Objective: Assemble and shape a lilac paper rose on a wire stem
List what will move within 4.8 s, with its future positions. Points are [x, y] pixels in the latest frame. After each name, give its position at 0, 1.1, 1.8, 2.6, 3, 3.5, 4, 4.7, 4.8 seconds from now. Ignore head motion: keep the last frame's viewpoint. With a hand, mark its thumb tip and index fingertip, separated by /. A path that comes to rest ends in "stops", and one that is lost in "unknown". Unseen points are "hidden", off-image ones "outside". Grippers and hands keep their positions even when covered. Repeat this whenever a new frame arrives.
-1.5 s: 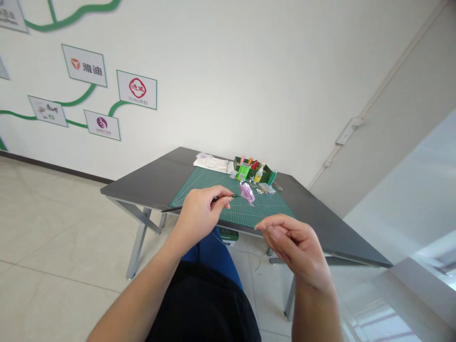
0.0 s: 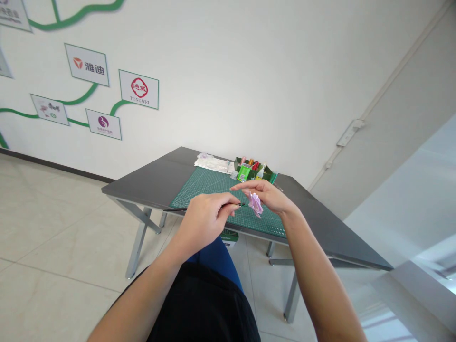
lilac paper rose on a dark thread-wrapped stem: [253, 204] [248, 196] [254, 204] [250, 197] [253, 198] [250, 194] [256, 198] [249, 196] [251, 198]
left hand: [234, 204]/[240, 209] [230, 200]/[233, 202] [236, 207]/[238, 212] [234, 204]/[240, 204] [247, 209]/[245, 207] [241, 204]/[242, 202] [243, 204]/[248, 205] [232, 200]/[239, 201] [233, 202]/[237, 201]
right hand: [240, 190]/[234, 193] [268, 234]/[251, 241] [253, 181]/[238, 183] [247, 222]/[234, 222] [262, 233]/[252, 221] [265, 227]/[264, 226] [250, 225]/[247, 209] [248, 241]/[234, 233] [254, 248]/[238, 242]

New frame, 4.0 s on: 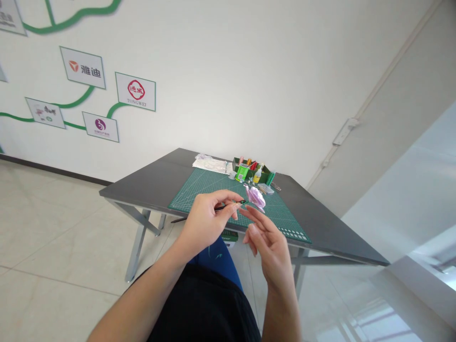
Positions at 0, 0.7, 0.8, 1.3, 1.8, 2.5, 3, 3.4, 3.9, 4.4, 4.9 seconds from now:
lilac paper rose on a dark thread-wrapped stem: [253, 198] [246, 196] [248, 197] [254, 208] [260, 215] [242, 194] [248, 203] [250, 210] [254, 219] [256, 223] [249, 206]
left hand: [240, 204]/[245, 205] [229, 200]/[236, 200] [230, 202]/[235, 201] [234, 210]/[238, 213] [240, 215]/[241, 221] [227, 199]/[229, 201] [231, 206]/[234, 208] [232, 211]/[236, 214] [236, 218]/[238, 224] [238, 219]/[240, 224] [230, 208]/[237, 207]
right hand: [248, 225]/[244, 208] [246, 240]/[232, 233] [252, 247]/[236, 241] [281, 197]/[263, 193] [248, 177]/[236, 176] [241, 238]/[229, 239] [286, 282]/[262, 284] [295, 246]/[269, 245] [272, 184]/[252, 180] [251, 185]/[238, 181] [241, 228]/[230, 225]

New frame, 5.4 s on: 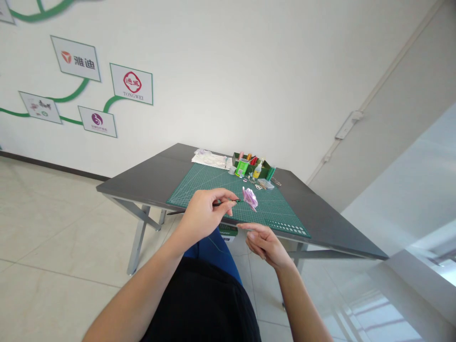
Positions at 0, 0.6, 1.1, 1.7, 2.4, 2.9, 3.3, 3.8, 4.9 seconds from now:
lilac paper rose on a dark thread-wrapped stem: [248, 199] [247, 194] [252, 195] [250, 194] [247, 193] [243, 194] [248, 201] [253, 208] [233, 181]
left hand: [233, 202]/[239, 203] [234, 198]/[238, 200] [237, 200]/[243, 201] [229, 206]/[241, 197] [235, 201]/[237, 200] [229, 198]/[231, 200] [231, 203]/[234, 207] [233, 208]/[239, 214] [218, 186]/[222, 186]
right hand: [247, 233]/[235, 229] [262, 222]/[262, 218] [243, 215]/[234, 201] [242, 203]/[235, 201] [240, 203]/[232, 202] [245, 224]/[229, 224] [264, 226]/[245, 231] [282, 152]/[275, 154] [243, 218]/[227, 222]

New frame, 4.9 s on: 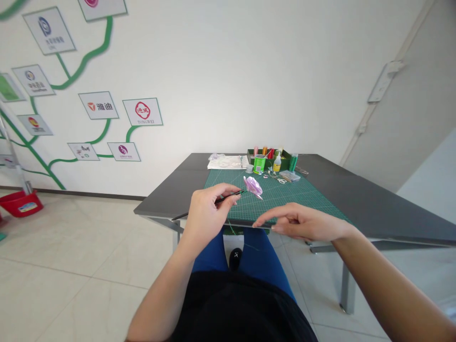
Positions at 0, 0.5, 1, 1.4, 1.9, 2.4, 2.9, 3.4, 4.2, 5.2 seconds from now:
lilac paper rose on a dark thread-wrapped stem: [251, 188] [253, 191] [257, 191] [261, 187] [251, 174] [250, 166] [242, 170] [241, 172] [240, 172] [250, 183]
left hand: [237, 196]/[240, 196] [238, 197]/[243, 199] [242, 196]/[248, 199] [246, 191]/[252, 192] [240, 178]/[243, 179] [246, 170]/[246, 170] [240, 173]/[239, 174] [239, 175]/[238, 175] [236, 175]/[238, 175] [243, 185]/[245, 186]
right hand: [269, 227]/[253, 230] [274, 253]/[254, 251] [283, 220]/[258, 226] [267, 166]/[245, 160] [249, 171]/[237, 169] [251, 179]/[244, 181] [258, 172]/[257, 176] [254, 175]/[252, 174] [243, 182]/[238, 184] [252, 178]/[247, 184]

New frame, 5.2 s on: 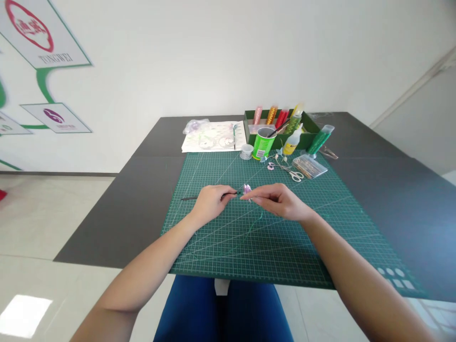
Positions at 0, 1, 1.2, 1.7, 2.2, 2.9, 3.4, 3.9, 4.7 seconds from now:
lilac paper rose on a dark thread-wrapped stem: [246, 191] [254, 204] [254, 203] [249, 190] [237, 176] [232, 171] [230, 170] [242, 179] [256, 201]
left hand: [234, 194]/[238, 195] [243, 205]/[247, 205] [243, 204]/[247, 205] [240, 194]/[240, 195] [232, 184]/[232, 181] [227, 180]/[227, 176] [227, 179]/[225, 175] [232, 184]/[236, 181] [245, 201]/[248, 202]
right hand: [250, 200]/[240, 203] [252, 186]/[241, 181] [249, 188]/[239, 182] [247, 193]/[239, 188] [246, 197]/[238, 197] [246, 200]/[240, 200] [246, 198]/[240, 197] [251, 215]/[240, 215] [260, 191]/[244, 177]

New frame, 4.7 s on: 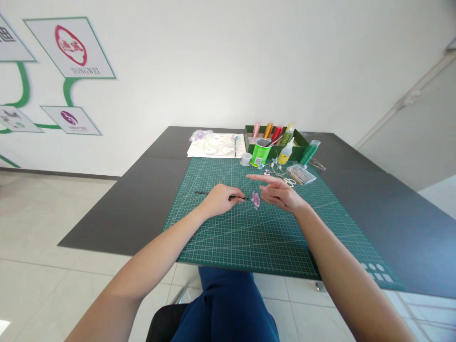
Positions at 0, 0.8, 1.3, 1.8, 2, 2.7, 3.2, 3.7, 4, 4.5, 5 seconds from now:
lilac paper rose on a dark thread-wrapped stem: [254, 199] [258, 196] [253, 188] [244, 184] [238, 176] [241, 174] [261, 293] hidden hidden hidden hidden
left hand: [244, 200]/[247, 201] [247, 199]/[249, 199] [247, 194]/[246, 189] [241, 190]/[240, 189] [236, 184]/[234, 183] [236, 188]/[233, 181] [234, 326]/[237, 300] unknown
right hand: [258, 188]/[244, 177] [256, 192]/[243, 178] [254, 195]/[241, 184] [249, 197]/[238, 194] [248, 198]/[236, 194] [268, 202]/[259, 195] [274, 306]/[258, 250] unknown

